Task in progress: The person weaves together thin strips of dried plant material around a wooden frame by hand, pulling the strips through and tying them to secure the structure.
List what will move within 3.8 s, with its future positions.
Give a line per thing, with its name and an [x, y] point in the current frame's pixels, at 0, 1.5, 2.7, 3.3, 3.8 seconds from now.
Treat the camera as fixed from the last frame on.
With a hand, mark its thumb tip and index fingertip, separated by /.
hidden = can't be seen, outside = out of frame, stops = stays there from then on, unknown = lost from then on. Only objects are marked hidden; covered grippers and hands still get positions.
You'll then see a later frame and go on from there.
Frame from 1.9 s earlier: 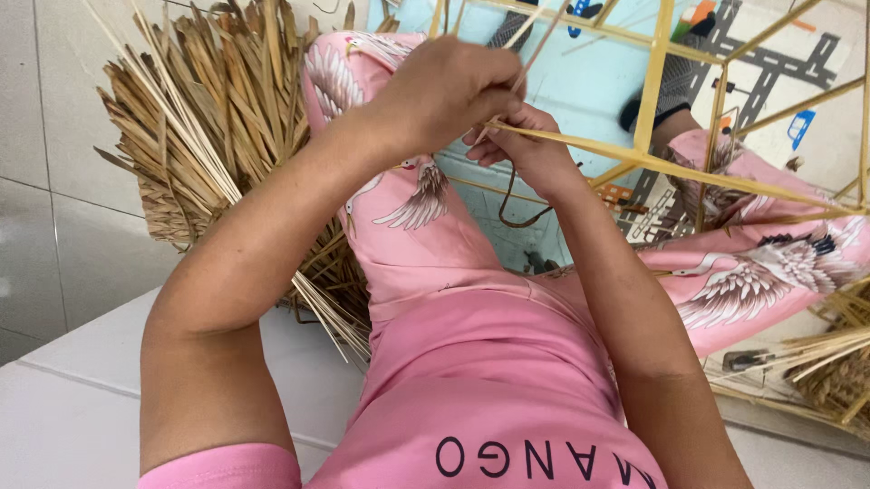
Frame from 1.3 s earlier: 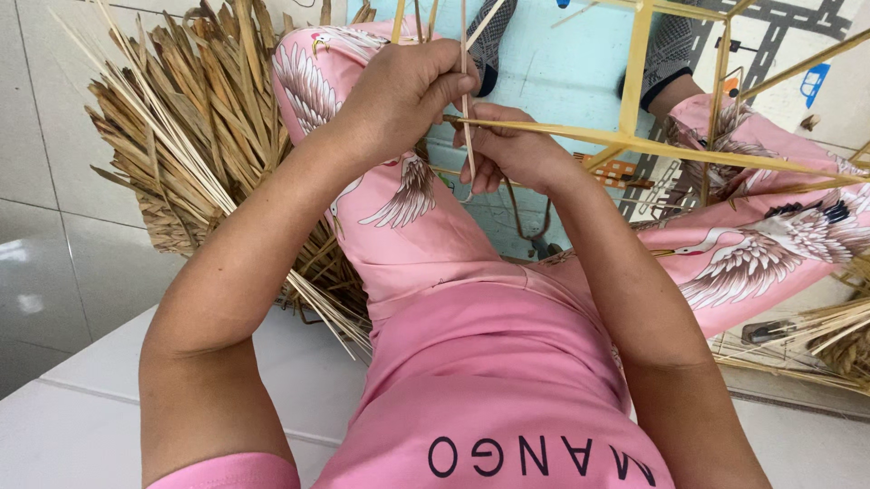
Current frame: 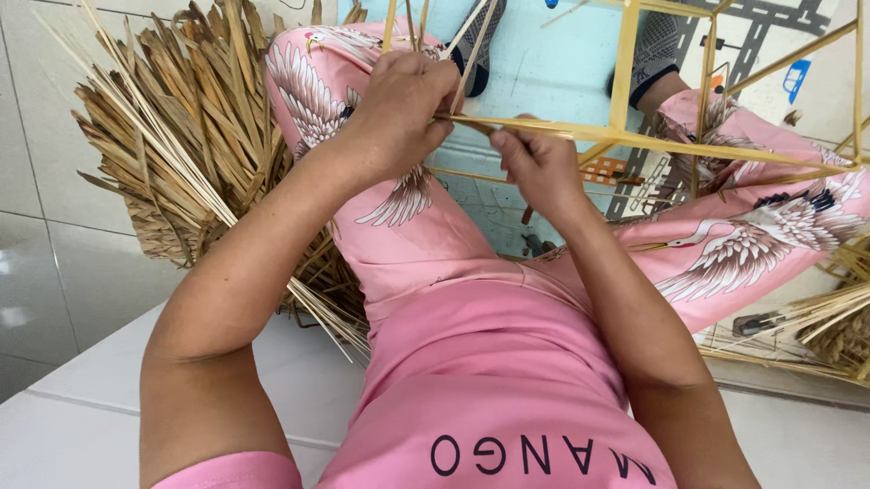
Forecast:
yellow basket frame: [623, 68] [628, 66] [608, 48] [584, 24] [586, 26]
brown dried leaf strip: [506, 139] [531, 83] [485, 123] [472, 120] [474, 120]
thin pale reed: [466, 71] [481, 60] [402, 115] stops
left hand: [444, 127]/[445, 109] [480, 116]/[481, 106] [310, 100]/[306, 68] [264, 252]/[255, 262] [234, 251]/[236, 254]
right hand: [494, 135]/[494, 149] [591, 100]/[533, 75] [480, 129]/[469, 134] [469, 118]/[460, 127] [473, 118]/[465, 128]

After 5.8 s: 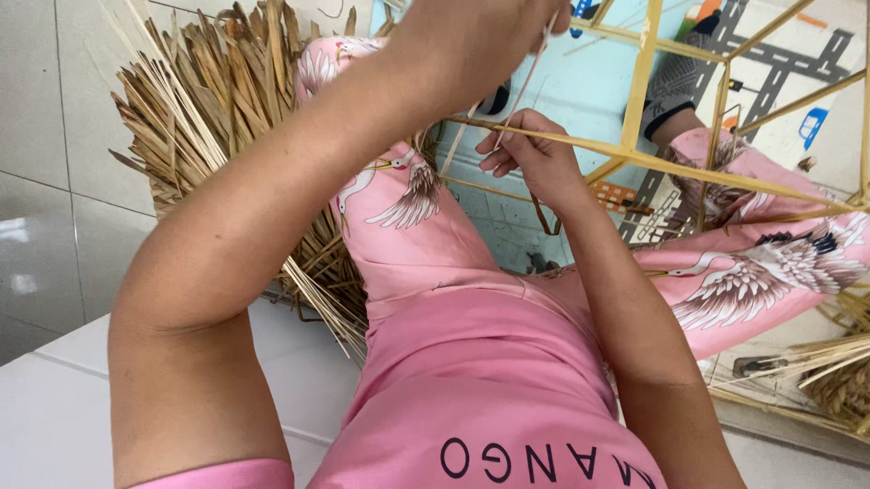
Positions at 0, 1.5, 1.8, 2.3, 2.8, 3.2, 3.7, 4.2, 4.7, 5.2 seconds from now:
yellow basket frame: [640, 79] [641, 89] [651, 90] [660, 90] [653, 89] [657, 89] [653, 91] [655, 90] [652, 89] [635, 79]
brown dried leaf strip: [534, 197] [556, 169] [560, 144] [585, 155] [623, 97] [610, 138] [663, 111] [621, 159] [579, 173] [539, 177]
thin pale reed: [531, 71] [523, 86] [530, 88] [543, 90] [546, 73] [538, 62] [541, 61] [542, 58] [541, 59] [522, 70]
left hand: [566, 7]/[553, 20] [520, 104]/[502, 106] [506, 132]/[511, 112] [503, 129]/[504, 108] [510, 121]/[516, 123] [512, 136]/[524, 121] [522, 124]/[524, 121] [513, 130]/[526, 125] [515, 128]/[522, 123] [414, 116]/[423, 97]
right hand: [506, 130]/[500, 138] [517, 132]/[514, 147] [536, 140]/[532, 157] [544, 159]/[526, 148] [589, 150]/[563, 144] [583, 149]/[554, 153] [546, 170]/[559, 142] [572, 171]/[557, 175] [549, 209]/[537, 189] [521, 138]/[511, 153]

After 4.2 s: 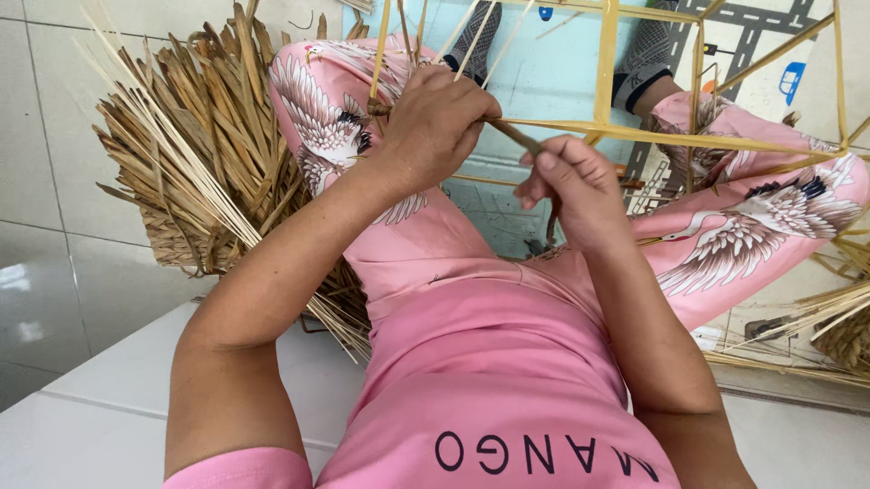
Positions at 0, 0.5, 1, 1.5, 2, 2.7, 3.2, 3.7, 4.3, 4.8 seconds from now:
yellow basket frame: [606, 65] [603, 64] [589, 55] [550, 33] [545, 24] [560, 38] stops
brown dried leaf strip: [536, 149] [509, 168] [507, 163] [485, 152] [485, 155] [468, 136] stops
thin pale reed: [506, 43] [504, 44] [477, 63] stops
thin pale reed: hidden hidden hidden hidden [234, 239] [408, 183] [413, 180] [364, 174] [401, 192] [443, 169]
left hand: [479, 121]/[490, 115] [480, 119]/[486, 113] [378, 119]/[383, 100] [229, 238]/[224, 245] [250, 243]/[247, 248] [371, 208]/[374, 197] [337, 220]/[338, 213] [199, 233]/[203, 239] [318, 230]/[323, 219] [429, 181]/[431, 175]
right hand: [543, 156]/[529, 161] [525, 196]/[512, 177] [490, 128]/[483, 144] [484, 118]/[468, 124] [485, 120]/[469, 126] [478, 157]/[487, 136] [472, 157]/[470, 157] [472, 158]/[468, 156] [465, 167]/[463, 156] [460, 169]/[459, 163]

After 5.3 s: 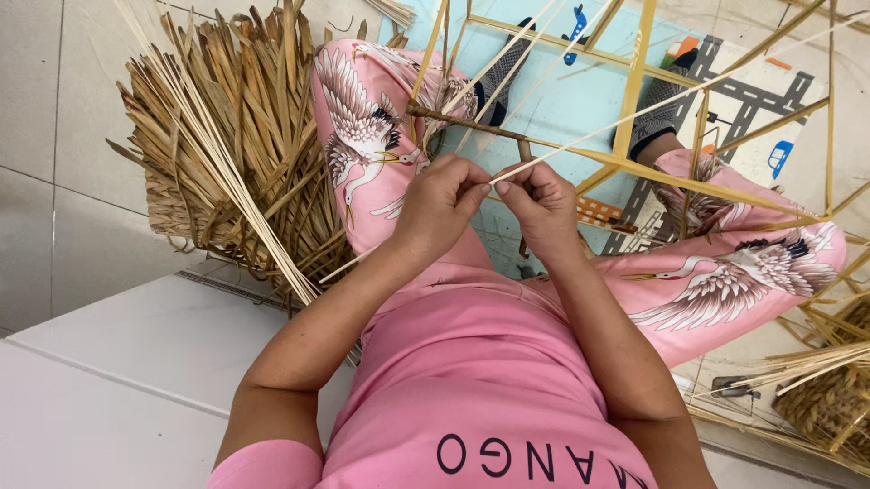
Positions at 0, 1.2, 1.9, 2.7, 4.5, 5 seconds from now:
brown dried leaf strip: [525, 156] [525, 156] [525, 156] [525, 156] [535, 152] [540, 171]
thin pale reed: [492, 181] [497, 177] [493, 177] [492, 185] [544, 73] [542, 83]
right hand: [500, 184]/[502, 181] [499, 183]/[501, 185] [497, 180]/[501, 183] [495, 181]/[498, 176] [531, 149]/[526, 151] [530, 141]/[528, 146]

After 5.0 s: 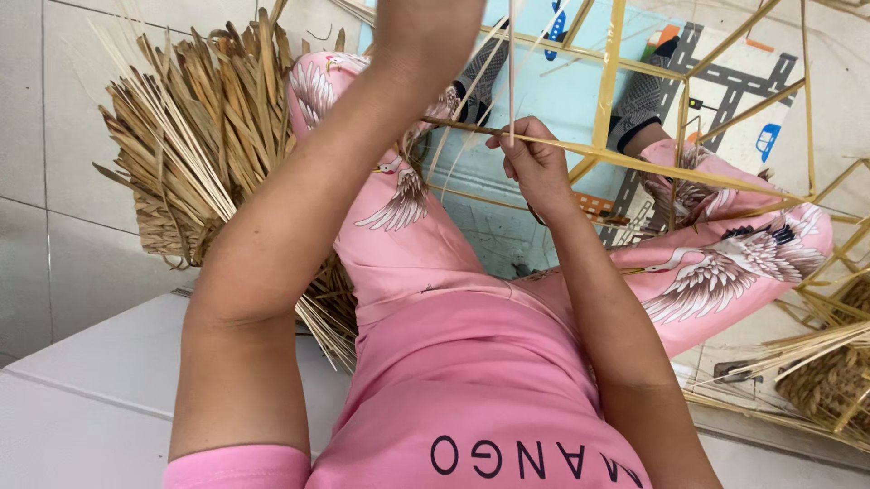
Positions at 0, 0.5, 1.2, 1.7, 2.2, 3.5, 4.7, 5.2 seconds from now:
brown dried leaf strip: [517, 163] [513, 163] [535, 211] [515, 168] [505, 159] stops
thin pale reed: [511, 75] [512, 79] [518, 95] [505, 117] hidden [539, 154] [518, 160] [511, 171]
right hand: [505, 134]/[503, 140] [505, 134]/[502, 139] [503, 131]/[497, 137] [501, 142]/[495, 147] [507, 166]/[511, 158] [488, 188]/[494, 191] [502, 176]/[509, 167] [522, 165]/[532, 155]

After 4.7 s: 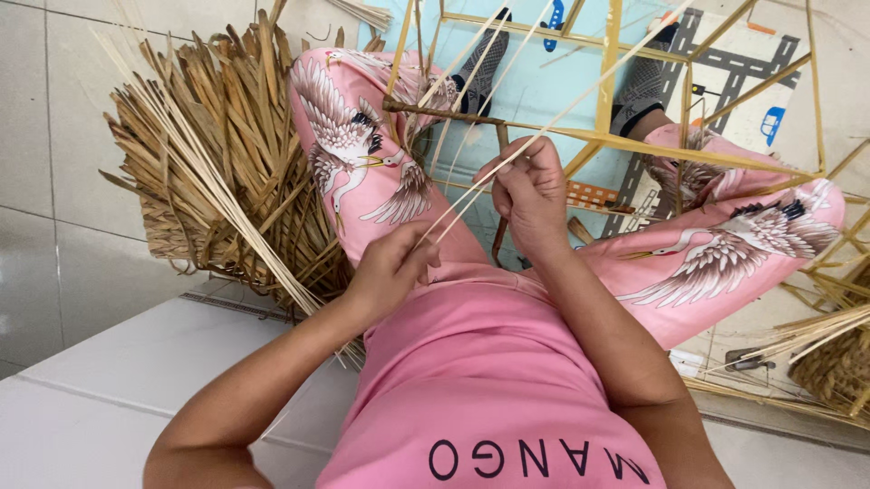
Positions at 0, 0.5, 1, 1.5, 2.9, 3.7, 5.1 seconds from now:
brown dried leaf strip: [503, 149] [503, 149] [546, 152] [540, 159] [528, 196] [528, 196] [534, 225]
thin pale reed: [523, 147] [516, 158] [410, 221] hidden [515, 175] [504, 184] [507, 150]
left hand: [427, 259]/[431, 235] [350, 279]/[356, 266] [267, 299]/[278, 289] [108, 205]/[122, 212] [483, 203]/[484, 204] [470, 221]/[464, 214] [519, 147]/[508, 130]
right hand: [508, 163]/[514, 153] [527, 151]/[537, 141] [563, 139]/[568, 132] [553, 142]/[545, 140] [512, 162]/[503, 168] [507, 160]/[494, 172] [498, 174]/[493, 172]

